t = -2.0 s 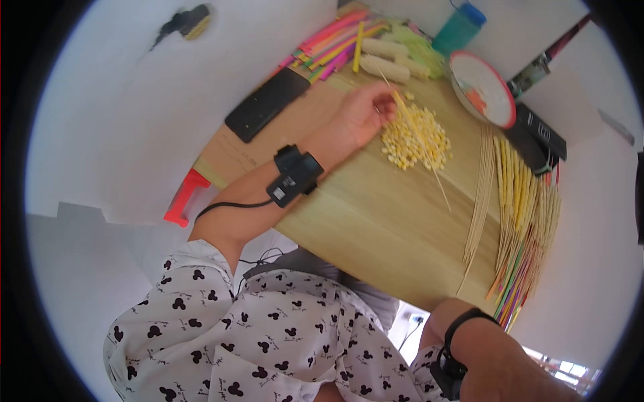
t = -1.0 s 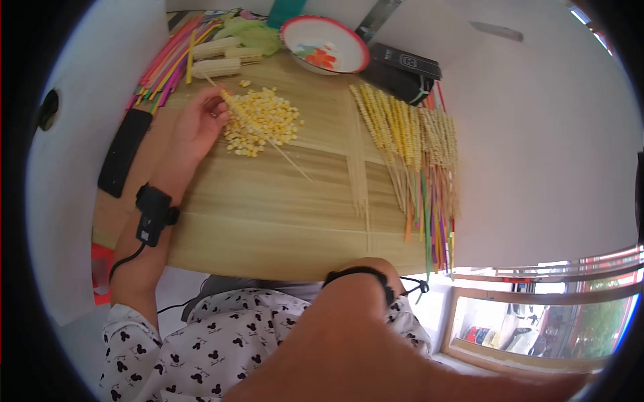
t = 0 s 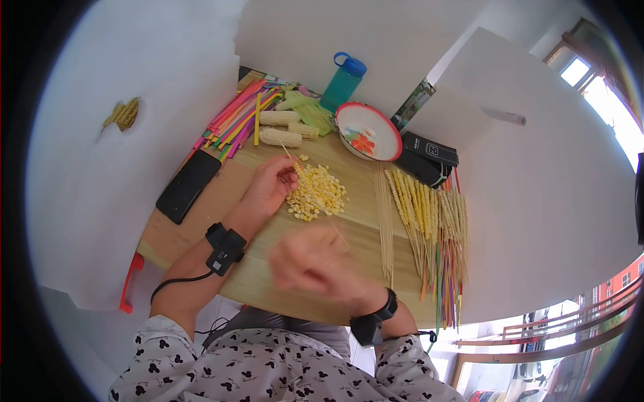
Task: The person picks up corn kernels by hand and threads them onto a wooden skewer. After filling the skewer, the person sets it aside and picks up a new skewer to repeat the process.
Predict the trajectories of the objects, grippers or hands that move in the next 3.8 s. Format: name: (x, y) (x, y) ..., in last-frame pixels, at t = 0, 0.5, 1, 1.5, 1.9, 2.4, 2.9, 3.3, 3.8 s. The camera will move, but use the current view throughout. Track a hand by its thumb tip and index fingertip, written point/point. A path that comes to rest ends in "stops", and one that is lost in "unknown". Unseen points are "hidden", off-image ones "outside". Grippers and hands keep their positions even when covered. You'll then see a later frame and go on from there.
wooden skewer with corn kernels: (314, 192) (316, 197) (328, 206) (346, 198) (350, 202) (347, 198) (349, 200) (346, 200) (328, 200)
yellow corn kernel: hidden hidden hidden hidden hidden (318, 218) (305, 185) (295, 159) (284, 145)
left hand: (289, 160)/(293, 160) (293, 160)/(296, 161) (313, 174)/(316, 174) (295, 155)/(296, 155) (321, 202)/(321, 199) (313, 219)/(314, 213) (312, 192)/(310, 190) (290, 156)/(293, 155) (277, 144)/(284, 142)
right hand: (292, 237)/(307, 275) (359, 221)/(353, 226) (346, 240)/(339, 241) (362, 229)/(355, 236) (364, 228)/(357, 235) (364, 229)/(359, 234) (363, 228)/(360, 233) (363, 230)/(357, 236) (356, 238)/(353, 243)

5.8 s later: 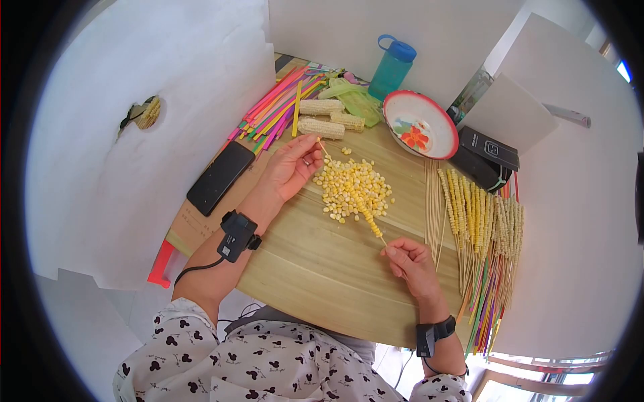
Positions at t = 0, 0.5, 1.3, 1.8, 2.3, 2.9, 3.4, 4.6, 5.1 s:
wooden skewer with corn kernels: (363, 207) (364, 208) (365, 208) (367, 208) (367, 208) (369, 208) (370, 210) (370, 210) (385, 203)
yellow corn kernel: (318, 140) (319, 139) (322, 142) (326, 146) (333, 157) (347, 173) (353, 180) (354, 180) hidden
left hand: (311, 137)/(318, 138) (312, 138)/(317, 136) (315, 140)/(321, 139) (317, 142)/(323, 144) (324, 149)/(330, 150) (339, 166)/(344, 165) (347, 176)/(351, 174) (347, 178)/(350, 173) (343, 166)/(348, 166)
right hand: (390, 249)/(385, 253) (390, 251)/(385, 252) (391, 249)/(386, 252) (394, 248)/(389, 250) (394, 248)/(389, 252) (395, 249)/(388, 252) (394, 249)/(387, 252) (395, 249)/(387, 256) (401, 242)/(394, 249)

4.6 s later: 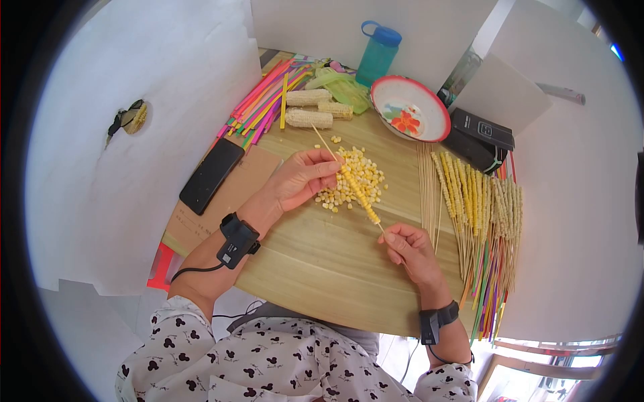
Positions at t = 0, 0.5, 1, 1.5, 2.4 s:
wooden skewer with corn kernels: (360, 196) (376, 189) (376, 188) (372, 192) (361, 198)
yellow corn kernel: hidden hidden hidden (342, 194) (307, 136)
left hand: (335, 165)/(338, 160) (331, 154)/(336, 153) (335, 183)/(333, 177) (340, 195)/(339, 189) (308, 139)/(309, 133)

